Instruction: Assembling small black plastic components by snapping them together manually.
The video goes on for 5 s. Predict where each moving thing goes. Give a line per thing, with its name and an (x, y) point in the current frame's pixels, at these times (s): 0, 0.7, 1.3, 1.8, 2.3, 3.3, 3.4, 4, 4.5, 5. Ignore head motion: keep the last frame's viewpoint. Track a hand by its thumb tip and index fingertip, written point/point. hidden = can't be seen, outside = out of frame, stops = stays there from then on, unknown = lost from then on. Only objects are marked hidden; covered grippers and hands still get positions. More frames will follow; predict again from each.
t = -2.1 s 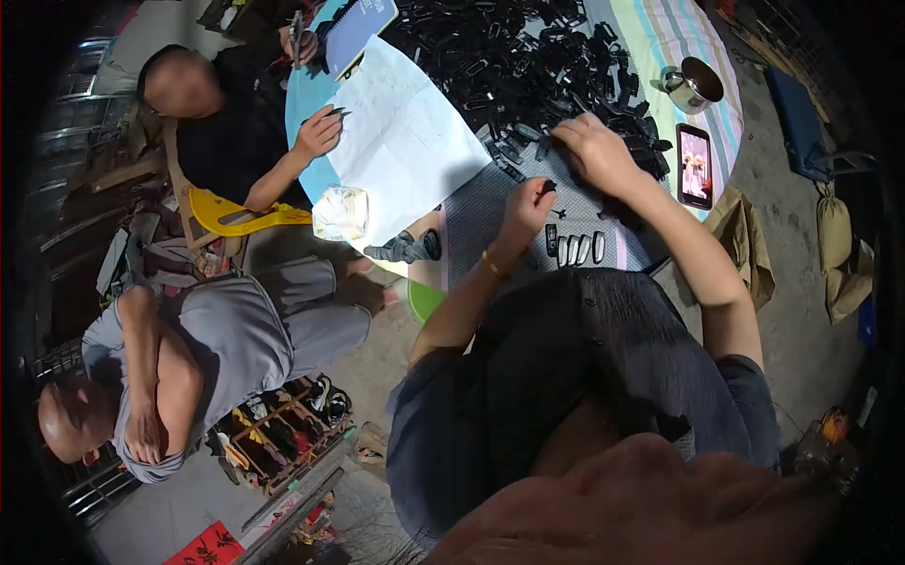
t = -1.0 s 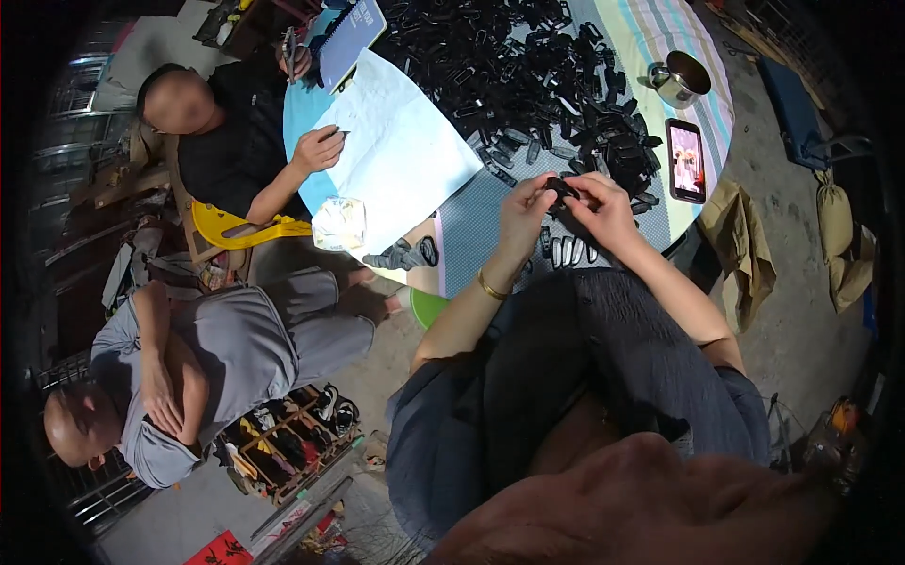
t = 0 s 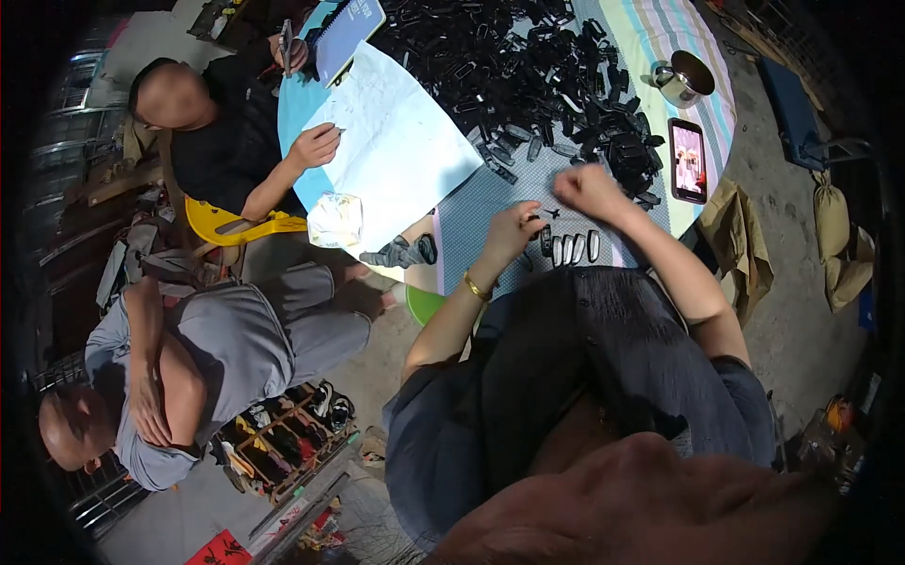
black plastic buckle shell: hidden (519, 173) (557, 184) (564, 195) (541, 215) (543, 232) (543, 232) hidden hidden hidden
small black plastic insert: hidden (560, 141) (567, 188) (569, 197) hidden hidden hidden hidden hidden hidden
black plastic buckle shell: hidden hidden hidden hidden hidden (544, 169) (541, 173) (566, 187) (564, 197) (546, 228)
small black plastic insert: hidden hidden hidden hidden hidden hidden (566, 115) (573, 186) (568, 198) hidden
left hand: (541, 223)/(539, 214) (522, 181)/(517, 172) (552, 191)/(550, 172) (547, 190)/(551, 175) (542, 203)/(542, 194) (548, 181)/(545, 167) (543, 177)/(544, 166) (557, 185)/(558, 169) (553, 190)/(566, 185) (552, 205)/(547, 196)
right hand: (559, 189)/(561, 188) (556, 150)/(569, 145) (562, 198)/(564, 178) (556, 203)/(561, 190) (568, 198)/(565, 191) (563, 119)/(566, 110) (565, 123)/(563, 110) (575, 184)/(565, 179) (562, 208)/(558, 202) (576, 146)/(573, 139)

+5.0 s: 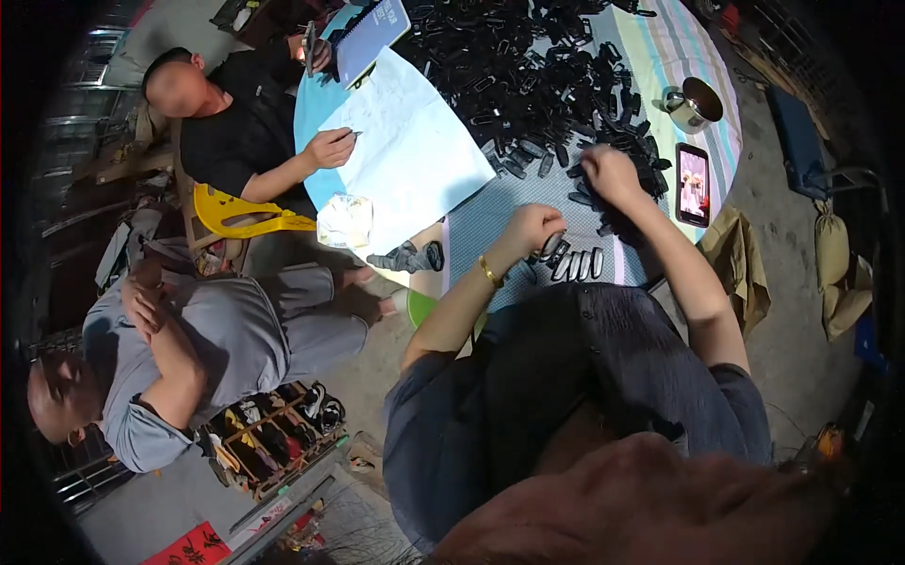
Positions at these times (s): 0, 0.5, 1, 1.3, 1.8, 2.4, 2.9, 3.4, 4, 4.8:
black plastic buckle shell: hidden (561, 174) (560, 189) (574, 198) (575, 204) (568, 232) hidden hidden hidden hidden
small black plastic insert: hidden hidden (570, 193) (581, 202) (578, 204) (571, 234) hidden hidden hidden hidden
bunch of black plastic parts: hidden hidden hidden hidden (630, 192) (630, 192) (614, 191) (611, 169) (616, 162) (616, 162)
black plastic buckle shell: hidden hidden hidden hidden hidden hidden hidden (563, 196) (581, 193) (590, 210)
small black plastic insert: hidden hidden hidden hidden hidden hidden hidden hidden (592, 193) (594, 212)
left hand: (558, 221)/(554, 212) (554, 182)/(551, 171) (557, 196)/(557, 180) (565, 206)/(567, 189) (566, 210)/(571, 198) (559, 217)/(565, 208) (575, 208)/(576, 192) (561, 206)/(561, 188) (571, 194)/(578, 185) (575, 206)/(583, 196)
right hand: (584, 165)/(582, 158) (594, 123)/(591, 108) (573, 184)/(567, 182) (582, 199)/(578, 200) (575, 213)/(581, 212) (577, 249)/(581, 232) (609, 225)/(634, 181) (622, 178)/(632, 155) (597, 202)/(595, 181) (584, 220)/(589, 207)

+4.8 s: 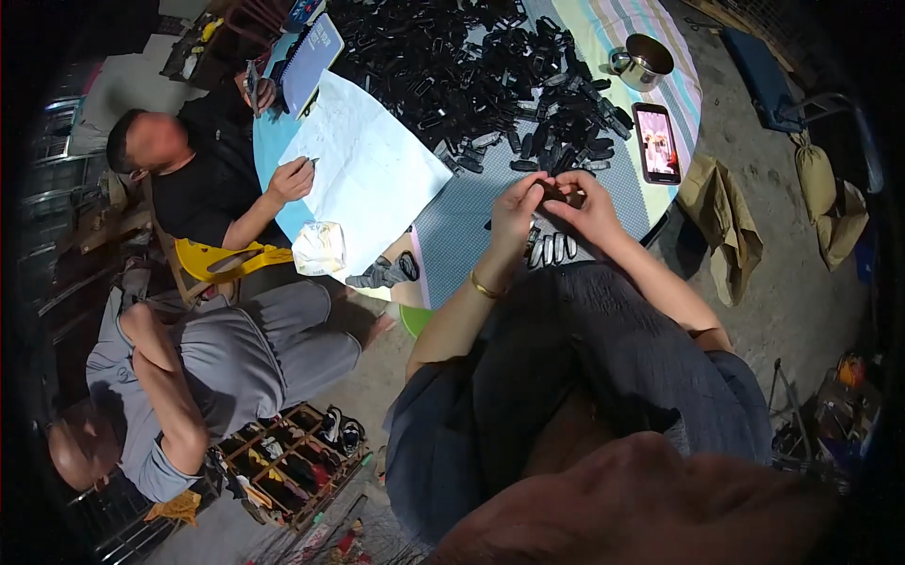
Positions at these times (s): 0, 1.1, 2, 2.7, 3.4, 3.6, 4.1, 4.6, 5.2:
bunch of black plastic parts: (568, 138) (553, 123) (556, 120) (556, 120) (556, 120) (556, 120) hidden hidden hidden
black plastic buckle shell: hidden hidden (538, 170) (551, 188) (563, 202) (566, 211) (538, 203) (545, 212) (550, 216)
small black plastic insert: hidden hidden (545, 163) (558, 193) (566, 204) (568, 213) hidden hidden hidden
left hand: (536, 189)/(544, 178) (551, 174)/(541, 161) (547, 184)/(540, 173) (543, 195)/(535, 170) (550, 192)/(557, 181) (555, 202)/(567, 195) (546, 201)/(540, 185) (551, 218)/(544, 202) (553, 224)/(549, 208)
right hand: (549, 202)/(551, 187) (576, 154)/(576, 114) (546, 165)/(542, 161) (557, 199)/(552, 181) (556, 218)/(556, 216) (558, 226)/(561, 220) (653, 177)/(664, 158) (644, 154)/(645, 137) (682, 196)/(682, 179)

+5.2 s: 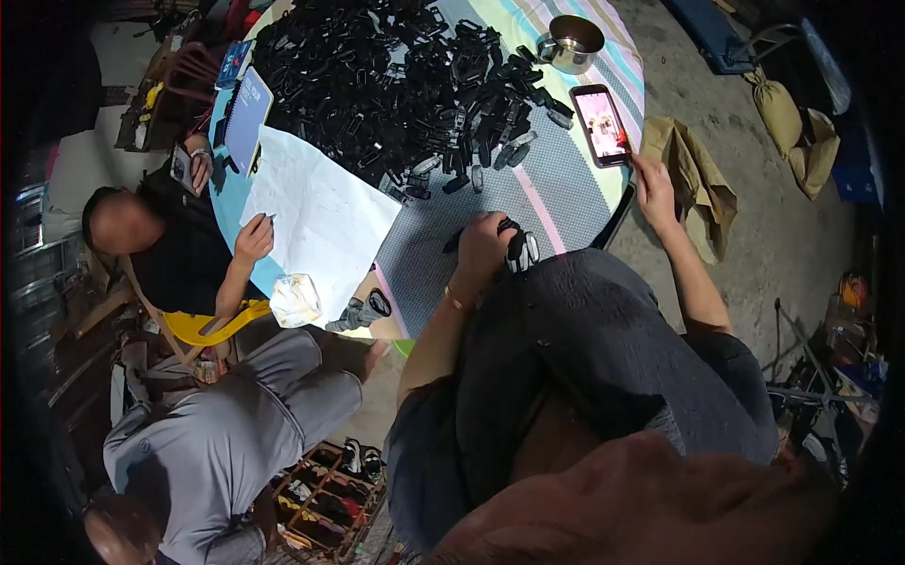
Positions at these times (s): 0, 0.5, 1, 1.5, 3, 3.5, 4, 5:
black plastic buckle shell: (477, 178) (477, 178) (477, 176) (481, 192) (480, 210) (468, 186) (494, 181) (492, 196)
small black plastic insert: hidden hidden hidden hidden hidden (486, 171) (509, 172) (503, 194)
left hand: (511, 232)/(503, 217) (511, 232)/(504, 217) (485, 186)/(472, 175) (484, 201)/(476, 189) (478, 209)/(480, 200) (472, 189)/(470, 176) (490, 184)/(492, 171) (492, 202)/(487, 181)
right hand: (638, 173)/(635, 156) (629, 148)/(628, 127) (622, 153)/(620, 131) (631, 137)/(634, 120) (431, 105)/(435, 92) (490, 174)/(480, 162) (506, 178)/(500, 163) (505, 206)/(498, 187)

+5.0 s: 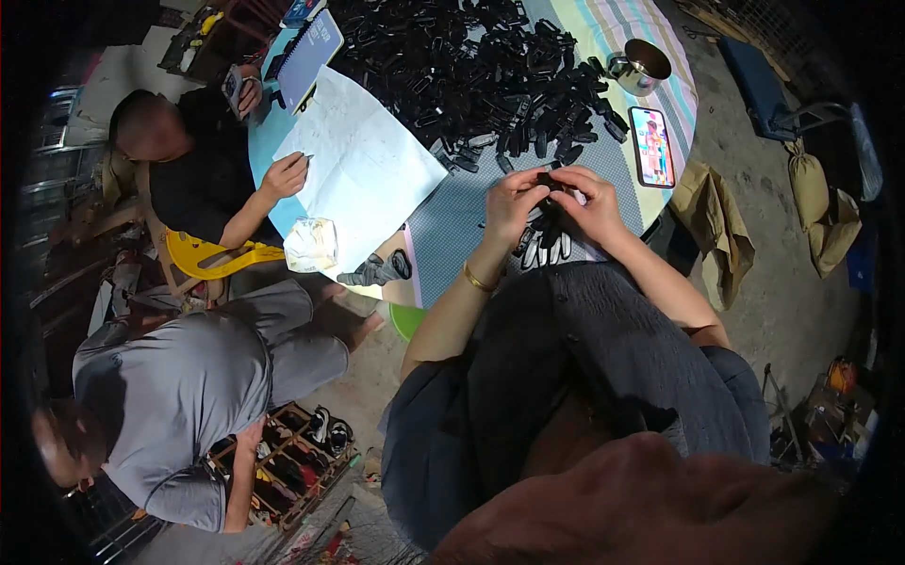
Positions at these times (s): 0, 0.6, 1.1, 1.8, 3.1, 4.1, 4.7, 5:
black plastic buckle shell: (546, 181) (552, 214) (551, 218) hidden hidden hidden hidden hidden
small black plastic insert: (553, 184) (555, 215) hidden hidden hidden hidden hidden hidden
black plastic buckle shell: (505, 164) (505, 164) (505, 164) (532, 182) (494, 219) hidden hidden hidden
small black plastic insert: hidden (544, 169) (541, 170) (542, 187) hidden hidden hidden hidden
black plastic buckle shell: hidden hidden hidden hidden hidden (488, 175) (515, 193) (510, 188)
left hand: (541, 188)/(540, 169) (539, 210)/(548, 201) (536, 219)/(531, 208) (528, 187)/(524, 171) (489, 194)/(481, 186) (494, 177)/(487, 165) (518, 201)/(513, 188) (514, 201)/(513, 190)
right hand: (553, 195)/(551, 175) (542, 231)/(541, 216) (557, 182)/(541, 167) (545, 180)/(537, 180) (527, 182)/(525, 166) (501, 145)/(504, 136) (549, 193)/(548, 185) (532, 187)/(534, 175)

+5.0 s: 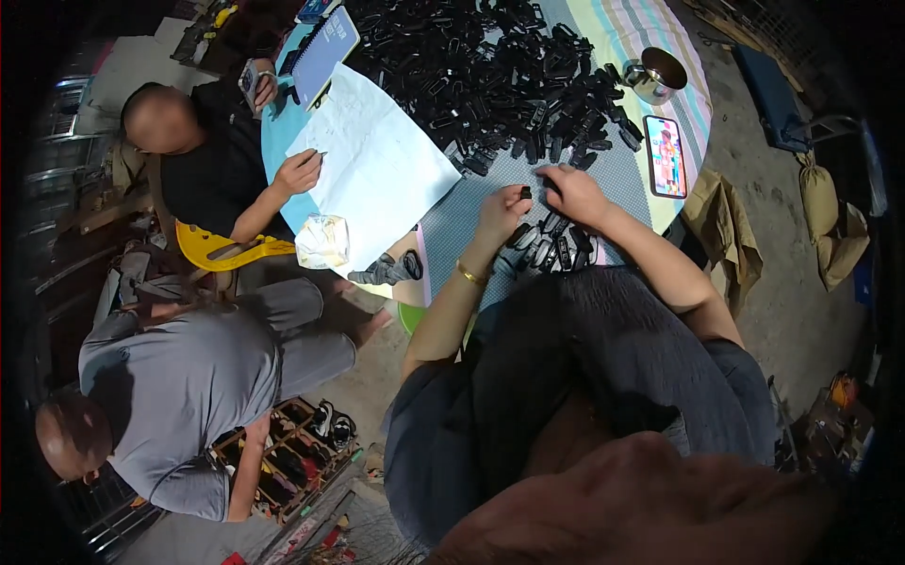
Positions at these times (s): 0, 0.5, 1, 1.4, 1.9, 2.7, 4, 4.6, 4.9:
black plastic buckle shell: (525, 192) (549, 194) (551, 200) (554, 211) (527, 236) hidden hidden hidden hidden
small black plastic insert: (547, 184) (559, 193) (558, 203) (557, 213) hidden hidden hidden hidden hidden
black plastic buckle shell: hidden hidden hidden hidden hidden (537, 170) (522, 191) (543, 190) (547, 194)
small black plastic insert: hidden hidden hidden hidden hidden hidden (591, 181) (557, 187) (554, 198)
left hand: (528, 206)/(527, 194) (544, 202)/(544, 183) (545, 207)/(547, 189) (541, 204)/(549, 195) (534, 213)/(526, 207) (530, 175)/(523, 167) (526, 192)/(520, 171) (537, 196)/(543, 181) (541, 198)/(543, 180)
right hand: (547, 192)/(549, 181) (564, 191)/(560, 192) (560, 201)/(557, 200) (549, 219)/(547, 214) (566, 177)/(570, 167) (519, 121)/(518, 115) (582, 190)/(597, 179) (568, 189)/(559, 182) (559, 192)/(550, 191)

